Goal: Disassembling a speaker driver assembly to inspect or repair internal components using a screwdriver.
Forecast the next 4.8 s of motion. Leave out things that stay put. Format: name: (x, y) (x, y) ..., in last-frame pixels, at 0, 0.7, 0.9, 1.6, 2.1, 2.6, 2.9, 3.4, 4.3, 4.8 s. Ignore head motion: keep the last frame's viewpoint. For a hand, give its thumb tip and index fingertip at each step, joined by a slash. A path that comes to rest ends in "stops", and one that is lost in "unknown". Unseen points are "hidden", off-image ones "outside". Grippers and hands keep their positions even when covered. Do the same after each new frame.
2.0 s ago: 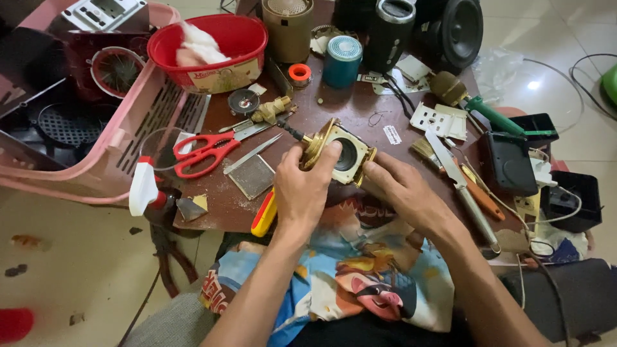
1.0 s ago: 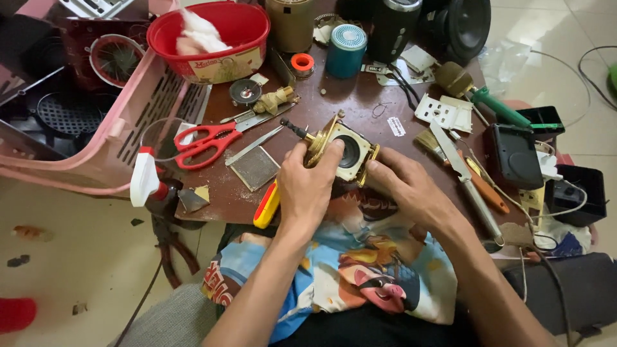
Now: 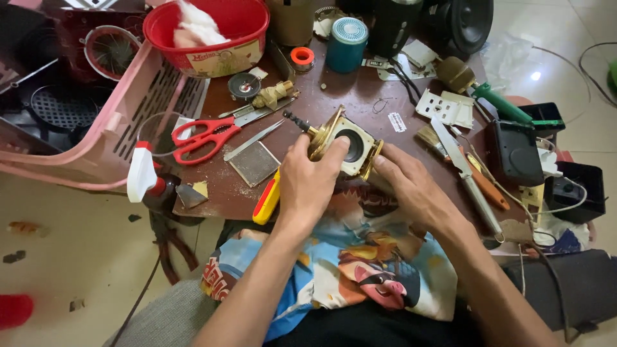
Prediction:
gold microphone speaker assembly: (350, 147) (346, 152) (347, 152) (348, 153) (349, 155) (347, 160) (343, 162) (346, 161) (352, 159) (353, 161)
left hand: (349, 140)/(322, 143) (339, 141)/(312, 147) (344, 141)/(316, 147) (346, 141)/(317, 142) (346, 147)/(320, 137) (342, 166)/(325, 133) (335, 168)/(325, 131) (341, 163)/(322, 141) (336, 156)/(324, 142) (333, 151)/(326, 144)
right hand: (375, 159)/(362, 151) (370, 165)/(369, 171) (370, 165)/(369, 172) (367, 171)/(370, 176) (366, 173)/(374, 181) (367, 186)/(375, 172) (359, 188)/(369, 171) (342, 193)/(387, 120) (353, 193)/(364, 135) (355, 194)/(369, 137)

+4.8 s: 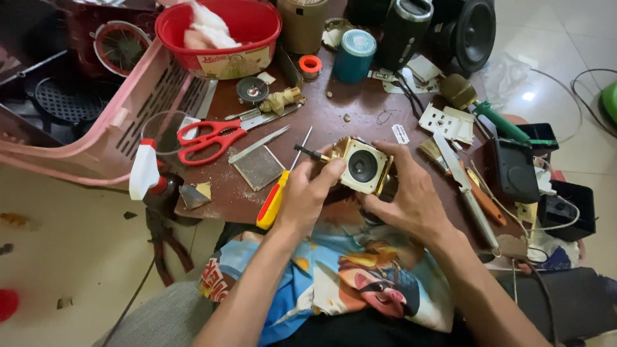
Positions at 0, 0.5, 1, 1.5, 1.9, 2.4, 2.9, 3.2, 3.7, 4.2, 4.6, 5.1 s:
gold microphone speaker assembly: (361, 166) (362, 166) (365, 165) (365, 177) (362, 175) (344, 160) (349, 164) (356, 166) stops
left hand: (345, 155)/(334, 147) (346, 161)/(336, 144) (352, 164)/(340, 144) (352, 199)/(335, 141) (338, 194)/(340, 151) (337, 187)/(322, 146) (342, 195)/(329, 152) (344, 196)/(336, 149) (368, 192)/(344, 147) (356, 172)/(344, 147) (355, 170)/(341, 147) (366, 184)/(342, 147)
right hand: (361, 199)/(378, 143) (360, 199)/(380, 142) (362, 199)/(382, 143) (363, 205)/(385, 156) (355, 206)/(382, 154) (363, 185)/(362, 127) (340, 208)/(385, 149) (347, 205)/(396, 148) (345, 199)/(389, 141) (350, 190)/(394, 143) (344, 190)/(389, 140) (353, 191)/(387, 145)

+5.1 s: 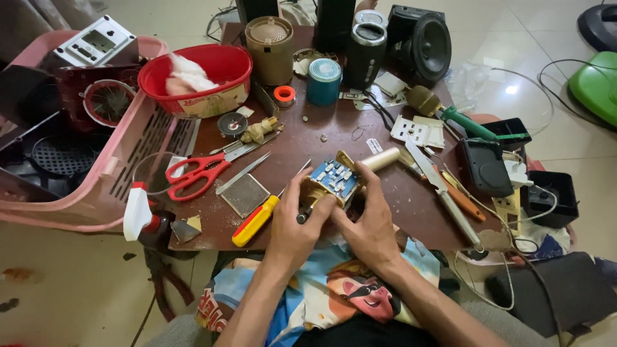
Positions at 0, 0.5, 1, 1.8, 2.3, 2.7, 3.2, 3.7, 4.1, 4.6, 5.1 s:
gold microphone speaker assembly: (334, 183) (351, 183) (345, 188) (341, 190) (336, 186) (332, 182) (337, 180) (339, 182) (333, 184) (337, 181) (337, 177)
left hand: (337, 200)/(315, 169) (319, 202)/(328, 165) (332, 220)/(335, 168) (325, 216)/(333, 167) (314, 210)/(327, 174) (315, 204)/(325, 189) (316, 198)/(325, 163) (323, 208)/(328, 160) (320, 210)/(319, 158) (341, 219)/(323, 171) (356, 208)/(316, 166)
right hand: (331, 208)/(357, 162) (342, 204)/(367, 160) (341, 207)/(368, 156) (334, 211)/(367, 160) (328, 212)/(369, 158) (332, 210)/(363, 158) (334, 207)/(372, 153) (337, 211)/(365, 161) (338, 216)/(355, 157) (351, 211)/(358, 149) (355, 192)/(377, 150)

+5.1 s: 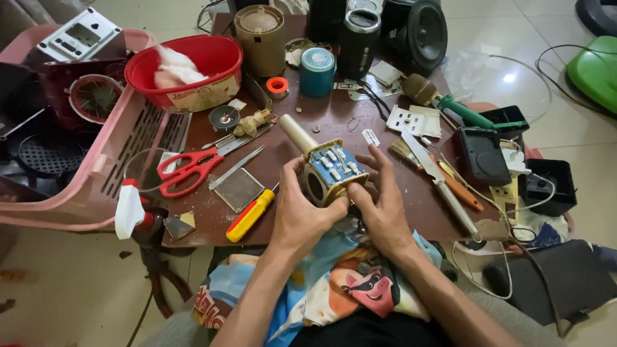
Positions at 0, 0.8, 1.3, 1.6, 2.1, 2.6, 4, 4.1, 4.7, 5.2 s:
gold microphone speaker assembly: (331, 172) (319, 164) (325, 165) (333, 164) (337, 163) (324, 166) (326, 176) (327, 176) (327, 179) (331, 179)
left hand: (350, 203)/(309, 160) (346, 187)/(295, 156) (349, 191)/(305, 160) (350, 190)/(316, 153) (331, 190)/(325, 159) (312, 153)/(285, 151) (317, 172)/(298, 169) (318, 173)/(298, 171) (315, 175)/(296, 178) (323, 179)/(300, 173)
right hand: (349, 187)/(371, 143) (353, 193)/(354, 183) (355, 191)/(356, 182) (332, 192)/(364, 152) (318, 190)/(348, 138) (321, 198)/(350, 150) (323, 206)/(345, 162) (322, 207)/(343, 164) (323, 208)/(342, 163) (325, 206)/(348, 163)

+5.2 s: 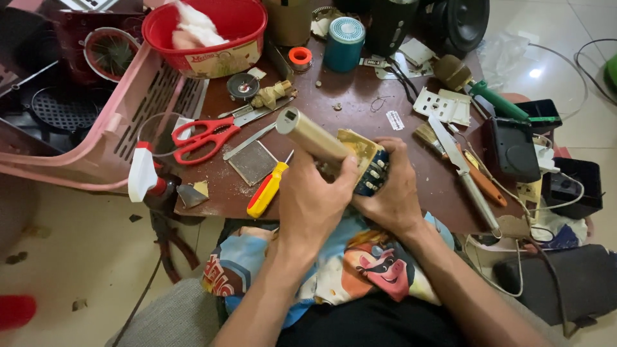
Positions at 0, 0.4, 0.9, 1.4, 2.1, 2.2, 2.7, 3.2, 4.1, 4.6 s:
left hand: (354, 161)/(327, 153) (361, 160)/(330, 150) (361, 160)/(332, 149) (361, 164)/(331, 155) (358, 162)/(329, 153) (357, 162)/(328, 156) (360, 161)/(334, 157) (362, 163)/(334, 153) (368, 168)/(339, 162) (368, 162)/(347, 160)
right hand: (346, 190)/(377, 147) (349, 185)/(382, 148) (348, 183)/(380, 147) (351, 188)/(377, 150) (345, 187)/(374, 153) (346, 188)/(374, 154) (344, 190)/(377, 151) (345, 189)/(377, 152) (349, 190)/(384, 158) (352, 186)/(385, 155)

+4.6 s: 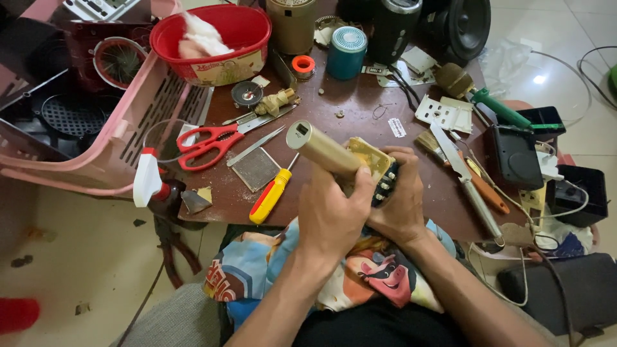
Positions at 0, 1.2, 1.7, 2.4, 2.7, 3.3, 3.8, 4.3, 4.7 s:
gold microphone speaker assembly: (367, 169) (361, 169) (363, 168) (362, 170) (365, 167) (365, 164) (366, 161) (366, 156) (358, 157)
left hand: (368, 167)/(348, 165) (368, 176)/(341, 162) (368, 173)/(338, 157) (365, 174)/(342, 163) (364, 170)/(342, 158) (366, 161)/(339, 149) (369, 157)/(341, 146) (358, 160)/(341, 145) (344, 160)/(340, 138)
right hand: (353, 190)/(386, 159) (345, 193)/(377, 159) (346, 192)/(379, 160) (346, 191)/(379, 161) (346, 188)/(380, 157) (349, 188)/(379, 154) (348, 186)/(380, 149) (352, 182)/(382, 137) (336, 185)/(371, 150)

